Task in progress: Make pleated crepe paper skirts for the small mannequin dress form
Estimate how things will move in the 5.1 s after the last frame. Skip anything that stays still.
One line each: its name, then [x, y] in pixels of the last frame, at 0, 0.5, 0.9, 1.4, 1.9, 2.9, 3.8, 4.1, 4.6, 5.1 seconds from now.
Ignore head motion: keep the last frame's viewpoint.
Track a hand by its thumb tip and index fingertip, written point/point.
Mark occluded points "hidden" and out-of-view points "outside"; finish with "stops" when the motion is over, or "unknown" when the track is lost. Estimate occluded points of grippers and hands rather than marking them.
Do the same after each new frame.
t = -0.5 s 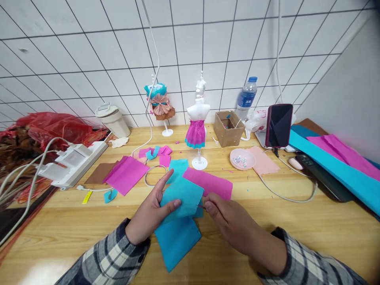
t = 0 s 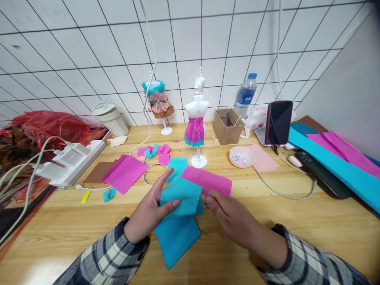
large folded turquoise crepe paper sheet: [178, 217] [179, 218] [180, 219] [180, 221] [181, 219] [182, 222] [181, 224] [183, 225] [186, 229] [186, 231]
small black thread snips: [204, 199] [203, 200] [200, 206] [200, 206] [200, 204] [199, 206] [200, 203] [200, 207] [198, 211] [198, 214]
left hand: [180, 199]/[172, 170] [183, 204]/[174, 171] [183, 204]/[176, 172] [184, 205]/[178, 172] [184, 206]/[173, 170] [184, 202]/[170, 170] [183, 203]/[167, 170] [187, 208]/[170, 170] [191, 214]/[178, 174] [192, 218]/[186, 178]
right hand: [206, 199]/[205, 210] [205, 200]/[206, 212] [203, 203]/[200, 211] [201, 203]/[202, 211] [201, 204]/[205, 213] [200, 204]/[200, 211] [201, 201]/[207, 209] [200, 204]/[205, 213] [197, 209]/[201, 213] [197, 213]/[202, 217]

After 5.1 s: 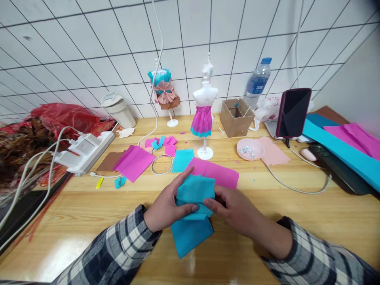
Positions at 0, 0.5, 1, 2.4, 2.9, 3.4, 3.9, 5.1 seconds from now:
large folded turquoise crepe paper sheet: [192, 217] [192, 214] [195, 219] [197, 224] [197, 224] [197, 221] stops
left hand: [198, 206]/[192, 168] [198, 204]/[186, 163] [202, 210]/[191, 167] [207, 216]/[197, 170] [205, 213]/[195, 170] [195, 196]/[181, 161] [195, 197]/[189, 167] [196, 200]/[196, 174]
right hand: [203, 202]/[208, 205] [204, 198]/[209, 203] [202, 199]/[212, 207] [199, 202]/[211, 209] [201, 201]/[212, 210] [205, 193]/[214, 204] stops

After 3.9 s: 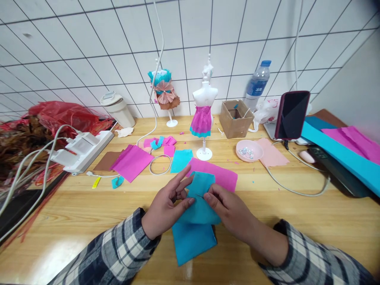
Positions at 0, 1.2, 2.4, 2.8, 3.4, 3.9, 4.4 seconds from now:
large folded turquoise crepe paper sheet: [195, 222] [195, 220] [197, 222] [198, 222] [198, 224] [198, 231] [196, 235]
small black thread snips: [202, 197] [202, 197] [204, 198] [202, 198] [202, 200] [202, 201] [224, 186]
left hand: [194, 198]/[188, 168] [194, 201]/[195, 175] [198, 203]/[197, 175] [198, 205]/[197, 175] [198, 206]/[197, 176] [200, 209]/[199, 177] [185, 241]/[192, 206]
right hand: [204, 193]/[212, 204] [204, 194]/[213, 206] [204, 193]/[212, 204] [204, 195]/[213, 206] [202, 196]/[213, 207] [202, 198]/[212, 207] [217, 189]/[215, 175]

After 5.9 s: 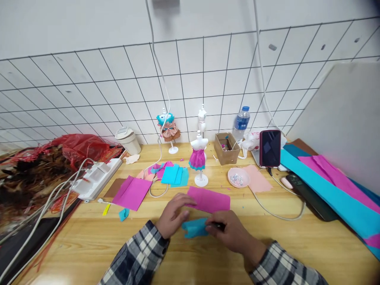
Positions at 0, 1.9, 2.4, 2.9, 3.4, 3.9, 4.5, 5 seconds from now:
turquoise crepe paper rectangle: [195, 228] [192, 228] [195, 235] [199, 236] [193, 215] [197, 213] [203, 225] [177, 190]
small black thread snips: [216, 225] [280, 202] [271, 205] [261, 208] [207, 203] [207, 195] [215, 192] [211, 217]
left hand: [189, 210]/[194, 201] [176, 207]/[184, 208] [180, 211]/[188, 212] [184, 212]/[191, 209] [173, 210]/[175, 222] [200, 215]/[204, 205] [211, 264]/[215, 247] [185, 194]/[185, 182]
right hand: [209, 228]/[207, 229] [270, 202]/[276, 200] unknown

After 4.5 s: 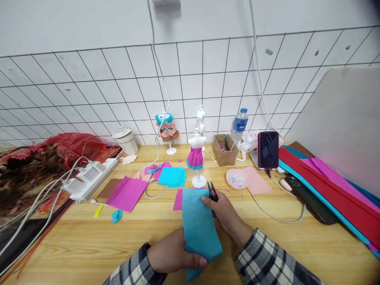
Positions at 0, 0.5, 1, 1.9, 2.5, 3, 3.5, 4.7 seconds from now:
turquoise crepe paper rectangle: [199, 227] [174, 190] [180, 194] [183, 196] stops
small black thread snips: [213, 192] [208, 219] [203, 225] [201, 222] [199, 216] stops
left hand: [207, 270]/[212, 251] [181, 194]/[182, 182] [187, 204]/[185, 191] [191, 208]/[188, 201] stops
right hand: [200, 198]/[205, 200] [203, 204]/[200, 217] [200, 208]/[195, 225] [199, 210]/[196, 227] [199, 210]/[198, 228] [199, 209]/[198, 226] [199, 208]/[200, 226] [199, 210]/[199, 229]

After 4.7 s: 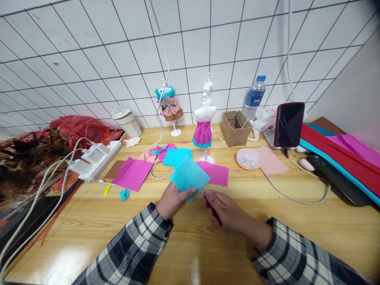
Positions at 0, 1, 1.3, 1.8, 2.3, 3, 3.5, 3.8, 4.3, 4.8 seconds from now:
turquoise crepe paper rectangle: [190, 177] [191, 177] [191, 178] [192, 179] [194, 180] [194, 182] [193, 182] [193, 182] [195, 184] [195, 185]
left hand: [196, 189]/[195, 178] [197, 189]/[195, 172] [201, 191]/[199, 180] [200, 192]/[198, 181] [203, 196]/[200, 185] [198, 191]/[197, 182] [200, 193]/[197, 184] [200, 193]/[197, 183] [202, 197]/[201, 182] [202, 197]/[200, 180]
right hand: [206, 189]/[206, 207] [206, 190]/[207, 208] [205, 190]/[207, 208] [205, 191]/[206, 208] [205, 192]/[207, 209] [205, 192]/[208, 208] [205, 191]/[208, 209] [205, 192]/[209, 209] [204, 192]/[213, 218] [205, 192]/[213, 217]

